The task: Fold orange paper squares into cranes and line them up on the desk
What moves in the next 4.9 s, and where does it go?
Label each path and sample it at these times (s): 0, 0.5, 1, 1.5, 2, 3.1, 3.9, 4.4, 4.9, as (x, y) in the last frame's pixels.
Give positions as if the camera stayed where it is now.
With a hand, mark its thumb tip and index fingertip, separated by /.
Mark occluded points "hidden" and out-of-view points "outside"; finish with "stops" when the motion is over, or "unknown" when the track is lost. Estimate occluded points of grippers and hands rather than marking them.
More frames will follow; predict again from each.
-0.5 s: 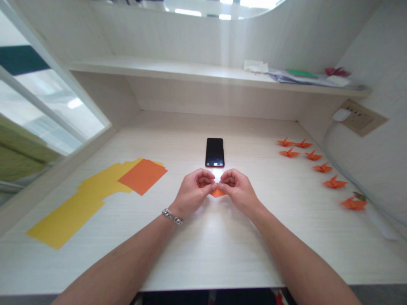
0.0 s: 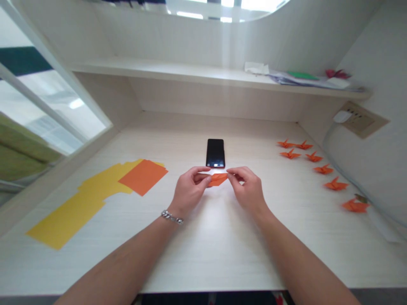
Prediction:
partly folded orange paper crane: (217, 180) (218, 174) (216, 185) (219, 189) (220, 191) (219, 190) stops
left hand: (214, 179)/(212, 172) (219, 181)/(219, 173) (219, 183)/(220, 179) (219, 187)/(220, 184) (218, 188)/(219, 186) (221, 186)/(220, 182) (217, 184)/(215, 181) (218, 185)/(216, 181) (218, 184)/(221, 176)
right hand: (229, 176)/(225, 173) (221, 177)/(214, 174) (220, 183)/(218, 184) (221, 186)/(219, 183) (222, 187)/(220, 183) (222, 185)/(218, 185) (222, 185)/(220, 185) (222, 183)/(221, 188) (223, 185)/(224, 190)

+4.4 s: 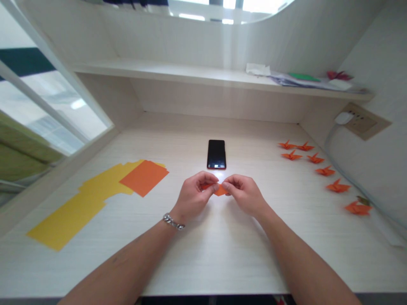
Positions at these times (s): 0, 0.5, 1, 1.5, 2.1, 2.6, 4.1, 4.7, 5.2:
partly folded orange paper crane: (220, 190) (219, 190) (218, 193) (219, 192) (218, 198) (218, 178) (219, 182) (220, 192) (221, 192)
right hand: (224, 185)/(223, 189) (224, 186)/(225, 191) (224, 187)/(223, 193) (226, 187)/(226, 194) (220, 194)/(222, 199) (222, 182)/(222, 182) (224, 185)/(222, 181) (221, 188)/(220, 185) (222, 187)/(220, 185)

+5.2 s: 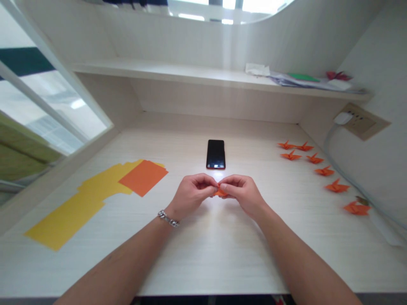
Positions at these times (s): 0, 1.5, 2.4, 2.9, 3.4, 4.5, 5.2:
partly folded orange paper crane: (220, 192) (219, 192) (219, 189) (217, 178) (220, 183) (219, 191) (220, 190)
left hand: (217, 189)/(218, 188) (219, 188)/(214, 180) (218, 186)/(215, 180) (216, 181)/(217, 176) (218, 183)/(217, 176) (220, 189)/(220, 185) (220, 190)/(218, 184)

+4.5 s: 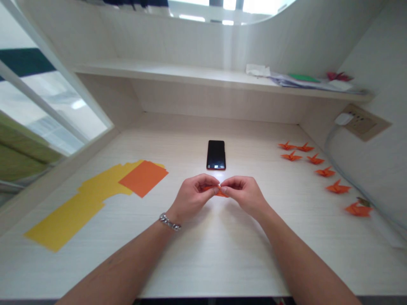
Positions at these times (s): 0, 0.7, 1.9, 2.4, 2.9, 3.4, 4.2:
partly folded orange paper crane: (220, 191) (220, 191) (221, 190) (220, 190) (219, 190) (219, 192) (219, 177)
left hand: (220, 190)/(220, 186) (220, 191)/(218, 184) (218, 185)/(214, 181) (219, 186)/(217, 180) (217, 185)/(212, 181) (214, 184)/(211, 177) (221, 184)/(220, 181)
right hand: (221, 190)/(220, 187) (221, 188)/(220, 188) (225, 187)/(225, 185) (222, 188)/(221, 191) (224, 186)/(224, 193) (225, 187)/(225, 193) (225, 179)/(220, 179)

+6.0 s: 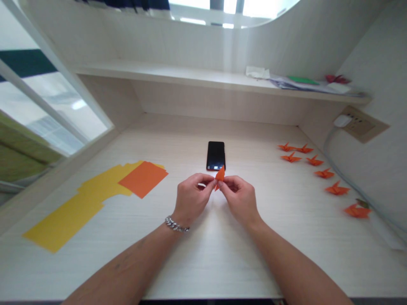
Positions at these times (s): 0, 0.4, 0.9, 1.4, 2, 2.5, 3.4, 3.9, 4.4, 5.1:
partly folded orange paper crane: (220, 177) (222, 176) (222, 174) (225, 174) (224, 178) (223, 178) (219, 184) (219, 186) (218, 189) (219, 190)
left hand: (216, 182)/(216, 181) (216, 183)/(218, 181) (218, 184)/(222, 179) (224, 189)/(226, 185) (219, 186)/(224, 181) (219, 186)/(223, 181) (219, 184)/(219, 181) (220, 183)/(221, 183) (221, 187)/(220, 183) (222, 189)/(218, 185)

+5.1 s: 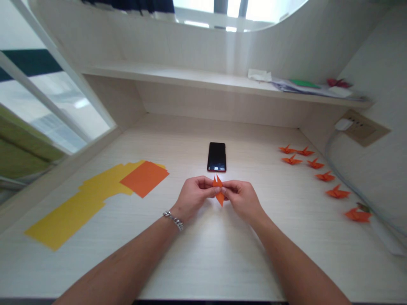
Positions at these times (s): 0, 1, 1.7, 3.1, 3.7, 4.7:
partly folded orange paper crane: (219, 191) (220, 187) (219, 190) (218, 205) (219, 206) (222, 192)
left hand: (223, 190)/(219, 186) (223, 188)/(220, 186) (222, 186)/(222, 188) (226, 200)/(223, 204) (226, 202)/(221, 206) (226, 200)/(227, 195)
right hand: (221, 189)/(214, 186) (223, 186)/(222, 188) (222, 189)/(223, 184) (220, 191)/(222, 190) (220, 192)/(223, 195) (225, 183)/(227, 182)

